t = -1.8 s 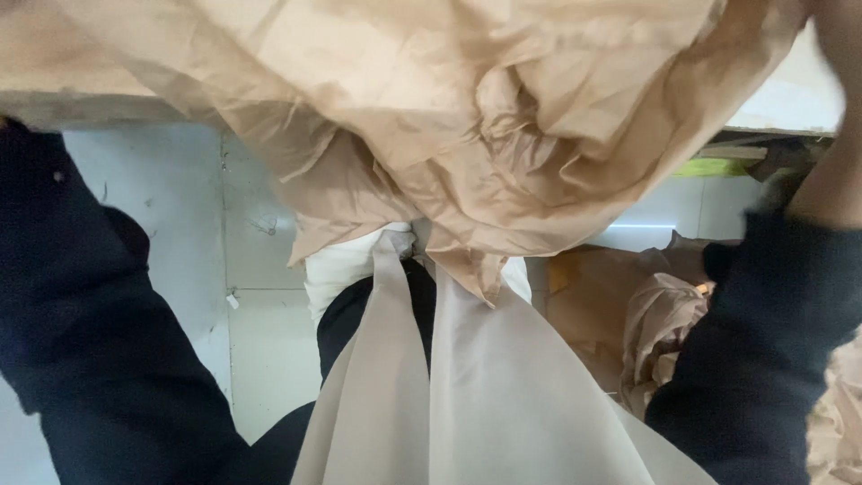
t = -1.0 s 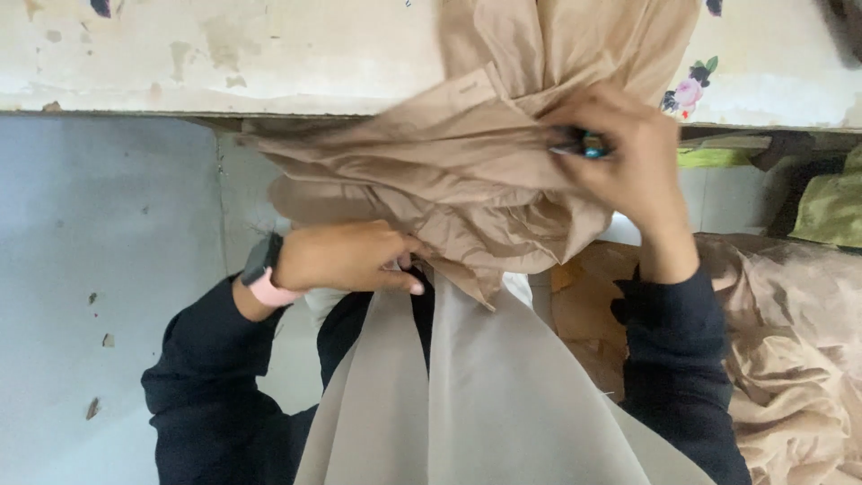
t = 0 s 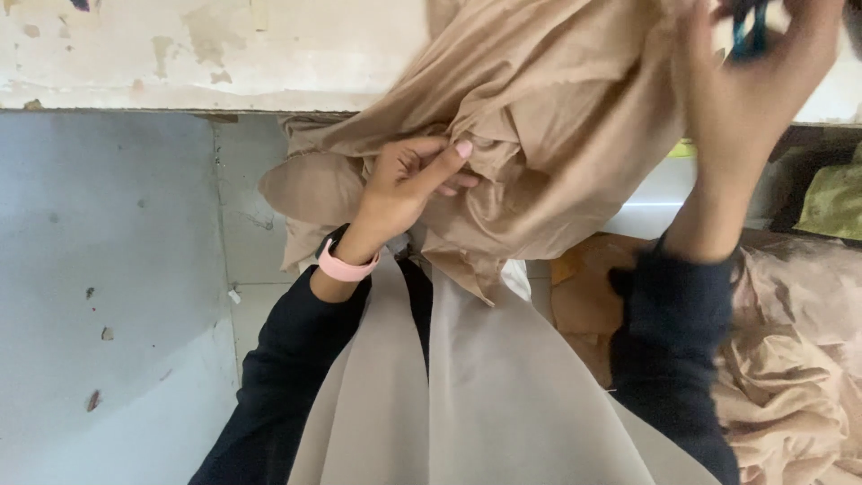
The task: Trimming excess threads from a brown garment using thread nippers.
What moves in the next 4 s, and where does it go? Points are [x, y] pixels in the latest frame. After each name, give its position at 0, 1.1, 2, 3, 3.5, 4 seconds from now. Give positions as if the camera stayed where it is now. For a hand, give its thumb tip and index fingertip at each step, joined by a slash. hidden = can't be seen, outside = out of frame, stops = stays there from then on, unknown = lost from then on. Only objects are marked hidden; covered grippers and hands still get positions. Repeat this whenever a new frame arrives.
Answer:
light brown garment: [519, 135] [522, 136] [568, 139] [539, 142] [553, 138] [562, 145]
teal and black thread nippers: hidden [608, 185] [638, 205] [673, 192] [627, 208] [672, 202]
left hand: [468, 151]/[471, 175] [482, 193]/[485, 218] [630, 157]/[608, 151] [587, 190]/[585, 163] [579, 164]/[585, 184] [543, 119]/[520, 132]

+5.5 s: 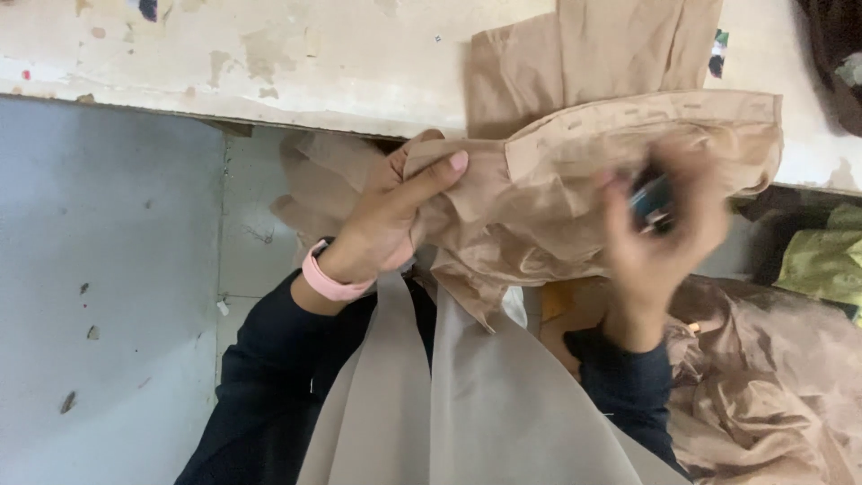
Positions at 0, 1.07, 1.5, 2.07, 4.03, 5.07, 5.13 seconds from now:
light brown garment: [539, 168] [563, 167] [560, 167] [555, 189] [663, 377] [648, 272] [648, 272]
teal and black thread nippers: [649, 199] [564, 228] [564, 223] [622, 251] hidden hidden outside
left hand: [459, 161]/[466, 153] [495, 179]/[483, 190] [496, 181]/[463, 199] [474, 265]/[420, 262] [461, 260]/[499, 214] outside outside
right hand: [626, 163]/[646, 154] [556, 219]/[582, 222] [553, 217]/[581, 217] [557, 265]/[581, 188] [624, 370]/[686, 247] outside outside

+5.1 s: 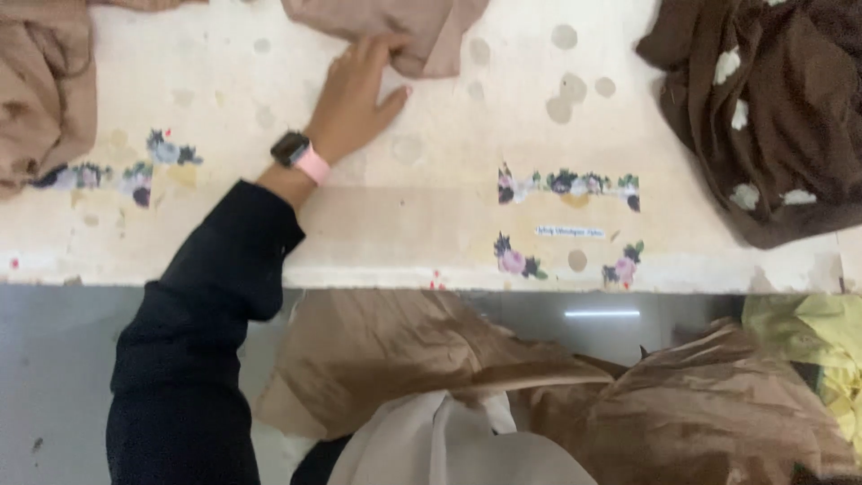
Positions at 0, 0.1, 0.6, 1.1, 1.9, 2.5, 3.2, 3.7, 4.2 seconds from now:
teal and black thread nippers: hidden [827, 215] outside [623, 282] [840, 383] [795, 380] [537, 386] [514, 395] [486, 386]
light brown garment: hidden hidden hidden [572, 87] [699, 159] [530, 259] [551, 298] stops
right hand: [793, 285]/[808, 226] [761, 234]/[780, 172] outside [609, 288]/[598, 247] [839, 398]/[847, 347] [775, 349]/[776, 338] [517, 379]/[537, 368] [506, 391]/[515, 379] [502, 391]/[504, 386]

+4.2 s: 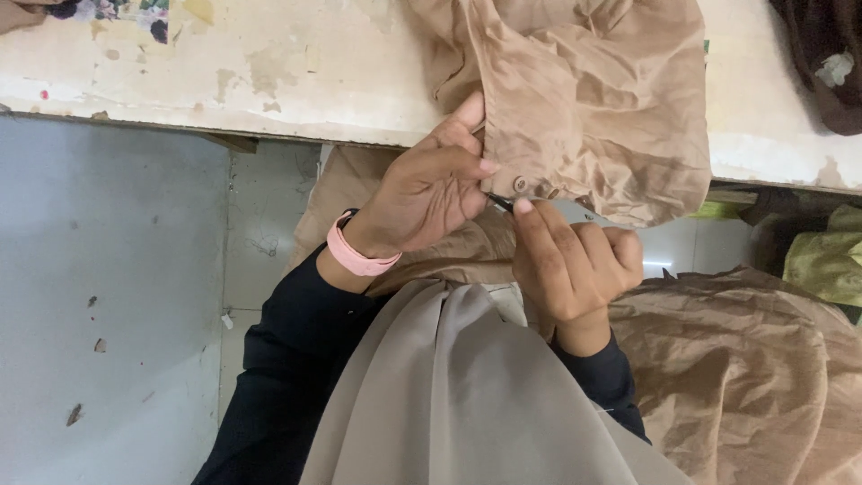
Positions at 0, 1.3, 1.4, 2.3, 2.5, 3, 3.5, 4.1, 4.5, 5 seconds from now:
teal and black thread nippers: [504, 205] [542, 236] [550, 239] [634, 218] [589, 251] [549, 247] [546, 247] [553, 124] [571, 200] [495, 232]
light brown garment: [586, 110] [546, 119] [546, 119] [562, 153] [553, 149] [547, 144] [543, 145] [526, 110] [523, 123] [509, 124]
left hand: [496, 167]/[527, 83] [454, 174]/[471, 145] [460, 184]/[479, 159] [492, 203]/[495, 228] [504, 200]/[514, 207] [507, 204]/[518, 202] [506, 210]/[485, 168] [514, 216]/[504, 185] [485, 182]/[480, 163] [463, 155]/[447, 151]
right hand: [520, 210]/[523, 205] [525, 231]/[543, 215] [536, 234]/[557, 215] [623, 223]/[631, 213] [558, 243]/[607, 227] [536, 242]/[556, 239] [535, 241]/[555, 238] [511, 124]/[527, 135] [544, 199]/[571, 178] [504, 229]/[510, 219]

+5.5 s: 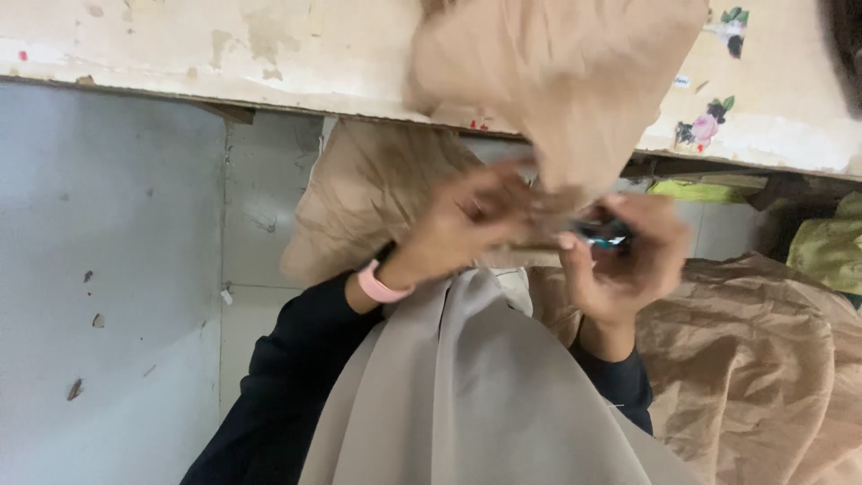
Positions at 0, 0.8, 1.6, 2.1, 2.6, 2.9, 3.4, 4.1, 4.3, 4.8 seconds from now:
teal and black thread nippers: [602, 233] [478, 194] [613, 218] [629, 183] [645, 196] [639, 196] [629, 194] [598, 237] [583, 236] [579, 232]
light brown garment: [566, 81] [567, 49] [597, 59] [585, 63] [580, 62] [580, 61] [582, 60] [583, 98] [584, 104] [577, 102]
left hand: [535, 219]/[526, 209] outside [537, 143]/[564, 41] [551, 212]/[580, 125] [547, 214]/[576, 144] [530, 199]/[571, 142] [520, 194]/[571, 152] [528, 235]/[541, 127] [524, 238]/[537, 131] [518, 233]/[531, 130]
right hand: [553, 225]/[606, 190] [496, 187]/[481, 152] [572, 215]/[610, 187] [597, 171]/[633, 143] [610, 176]/[642, 155] [605, 177]/[628, 159] [600, 175]/[629, 156] [587, 236]/[607, 216] [581, 237]/[594, 215] [582, 229]/[591, 213]

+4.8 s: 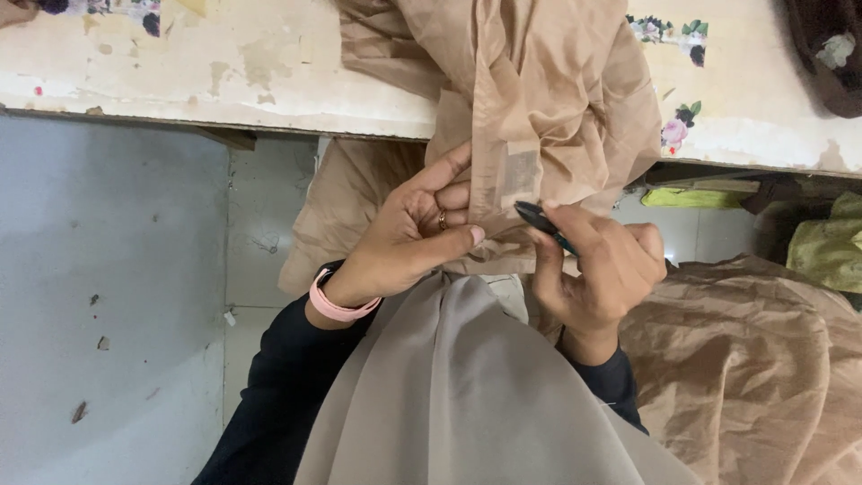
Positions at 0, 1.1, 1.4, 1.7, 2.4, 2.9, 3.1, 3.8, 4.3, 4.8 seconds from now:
teal and black thread nippers: [545, 226] [574, 244] [610, 232] [570, 229] [563, 260] [503, 221] [523, 207] [678, 168] [606, 160] [523, 183]
light brown garment: [532, 108] [534, 110] [535, 113] [536, 110] [537, 111] [551, 109] [548, 100] [511, 130] [495, 113] [489, 118]
left hand: [487, 229]/[495, 135] [490, 228]/[497, 131] [493, 228]/[498, 131] [493, 224]/[503, 124] [487, 216]/[484, 134] [534, 52]/[521, 48] [505, 64]/[479, 63] [473, 183]/[442, 134] [485, 173]/[427, 154] [485, 177]/[441, 166]
right hand: [547, 224]/[555, 209] [535, 238]/[573, 208] [557, 218]/[566, 213] [548, 227]/[578, 208] [518, 253]/[560, 228] [475, 220]/[517, 189] [522, 207]/[522, 186] [636, 147]/[635, 157] [565, 155]/[601, 123] [503, 177]/[523, 169]

